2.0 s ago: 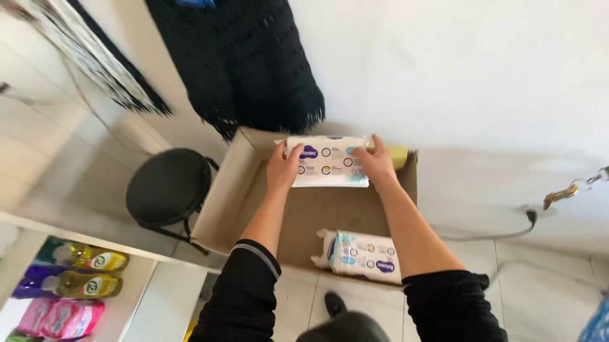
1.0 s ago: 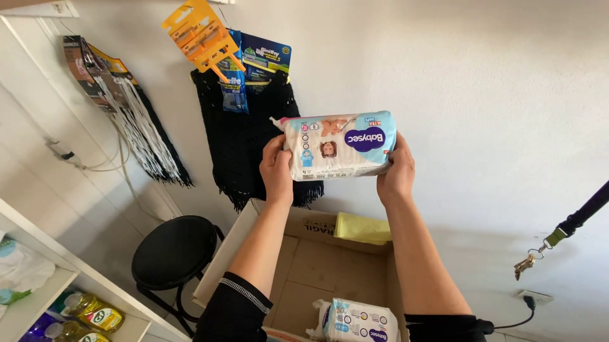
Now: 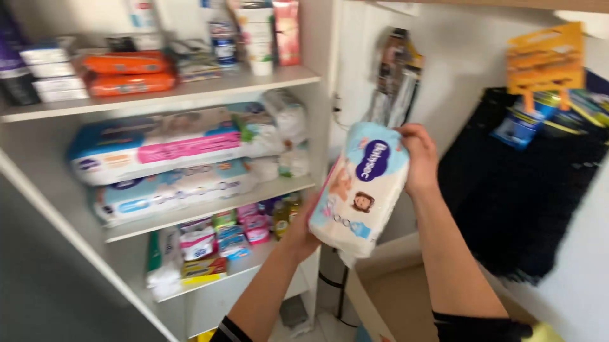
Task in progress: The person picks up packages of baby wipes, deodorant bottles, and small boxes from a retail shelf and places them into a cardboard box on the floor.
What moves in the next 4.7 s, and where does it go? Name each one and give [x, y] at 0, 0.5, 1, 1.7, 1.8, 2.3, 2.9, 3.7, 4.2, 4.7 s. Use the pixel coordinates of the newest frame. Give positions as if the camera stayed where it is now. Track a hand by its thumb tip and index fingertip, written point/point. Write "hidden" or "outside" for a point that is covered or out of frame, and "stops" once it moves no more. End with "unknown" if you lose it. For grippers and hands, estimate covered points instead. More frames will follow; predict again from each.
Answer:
Babysec diaper pack with pink stripe: [360, 188] [281, 176] [233, 172] [128, 148] [135, 142] [143, 124] [140, 123] [110, 124] stops
left hand: [314, 192]/[340, 191] [289, 209]/[273, 187] [196, 187]/[173, 183] [105, 162]/[86, 195] [99, 152]/[78, 179] [108, 126]/[65, 117] [133, 136]/[99, 118] [291, 194]/[288, 188] outside outside
right hand: [405, 138]/[398, 131] [308, 195]/[317, 157] [271, 164]/[284, 142] [139, 155]/[136, 126] [152, 145]/[153, 115] [141, 125]/[158, 95] [140, 124]/[150, 101] [297, 203]/[301, 201] outside outside

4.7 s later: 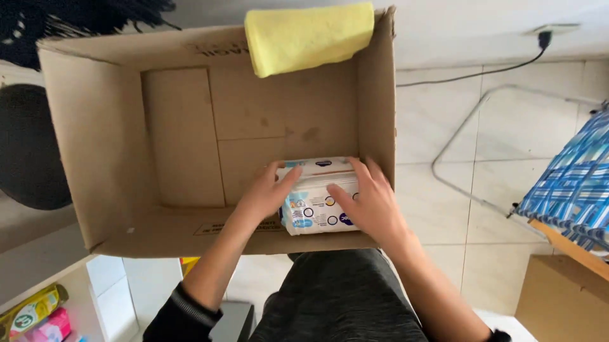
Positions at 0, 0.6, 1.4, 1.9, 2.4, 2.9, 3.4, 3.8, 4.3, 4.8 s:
Babysec diaper pack with orange stripe: [322, 197] [315, 170] outside hidden hidden outside outside outside outside outside
left hand: [302, 166]/[284, 166] [287, 184]/[263, 160] outside outside unknown
right hand: [328, 187]/[350, 159] [345, 168]/[360, 129] outside outside unknown

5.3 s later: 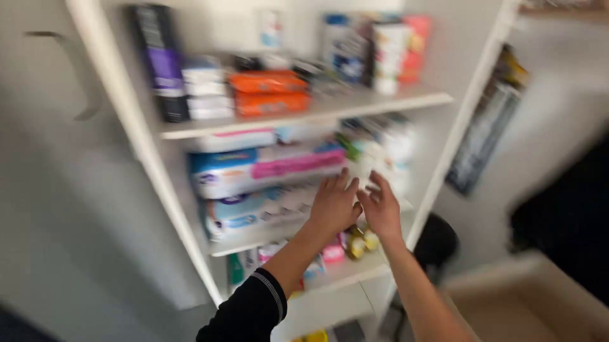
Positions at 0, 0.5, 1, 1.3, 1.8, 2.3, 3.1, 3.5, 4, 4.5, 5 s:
Babysec diaper pack with blue stripe: outside outside outside outside outside outside outside outside outside [549, 253] [383, 170]
left hand: [358, 204]/[356, 180] outside outside outside outside outside outside outside outside [519, 269]/[465, 232] [357, 183]/[325, 170]
right hand: [359, 191]/[374, 173] outside outside outside outside outside outside outside outside [596, 282]/[601, 261] [396, 195]/[441, 165]

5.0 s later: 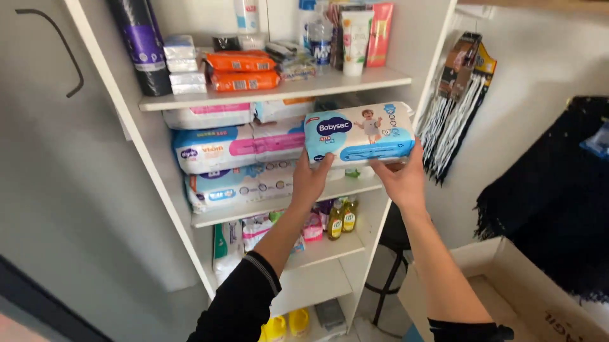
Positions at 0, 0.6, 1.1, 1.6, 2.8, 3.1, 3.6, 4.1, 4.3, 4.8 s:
Babysec diaper pack with blue stripe: [360, 135] [358, 106] [366, 102] [368, 101] [359, 100] [357, 100] [351, 100] [348, 100] stops
left hand: [335, 147]/[307, 139] [333, 117]/[312, 114] [323, 119]/[306, 97] [282, 123]/[277, 98] [280, 123]/[279, 101] [280, 122]/[281, 101] [279, 120]/[282, 100] [274, 122]/[279, 105] [284, 119]/[290, 106] [297, 131]/[285, 111]
right hand: [372, 159]/[415, 132] [363, 135]/[396, 101] [355, 138]/[364, 107] [358, 128]/[371, 103] [352, 111]/[367, 92] [350, 111]/[365, 91] [346, 108]/[361, 90] [345, 110]/[360, 93] [339, 113]/[346, 94] [335, 109]/[340, 89]

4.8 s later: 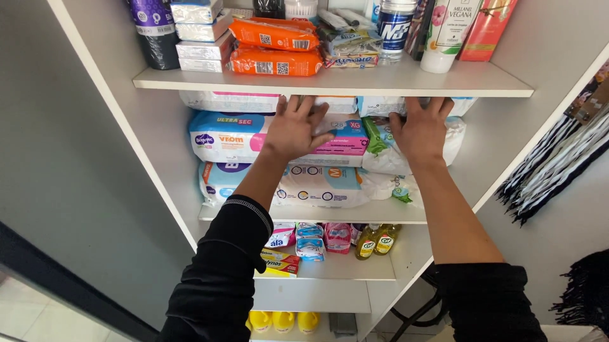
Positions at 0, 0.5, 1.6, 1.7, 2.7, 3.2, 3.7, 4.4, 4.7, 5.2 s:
Babysec diaper pack with blue stripe: [415, 105] [411, 102] [427, 109] stops
black roll with purple label: [152, 17] [152, 17] [152, 17] [152, 17] outside outside outside outside outside outside
left hand: [333, 139]/[324, 109] [332, 138]/[321, 112] [312, 166]/[302, 146] [310, 168]/[298, 153] [206, 70]/[164, 26] [206, 74]/[171, 32] [191, 86]/[146, 20] outside outside outside

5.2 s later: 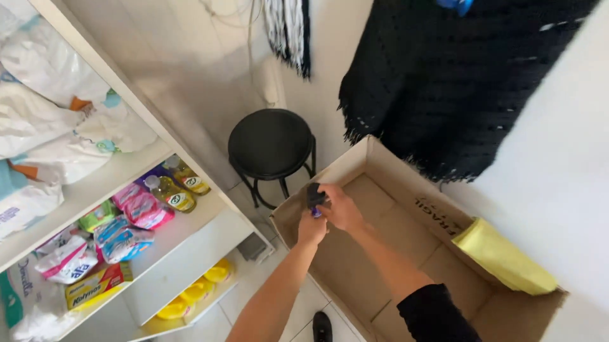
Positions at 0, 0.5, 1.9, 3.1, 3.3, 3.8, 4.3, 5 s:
black roll with purple label: [315, 202] [283, 223] hidden hidden hidden [288, 230] stops
black roll with purple label: hidden hidden hidden hidden outside [317, 149] [307, 212] [300, 224]
left hand: [325, 217]/[316, 214] [297, 231]/[289, 233] unknown
right hand: [318, 208]/[319, 190] [291, 237]/[286, 214] unknown

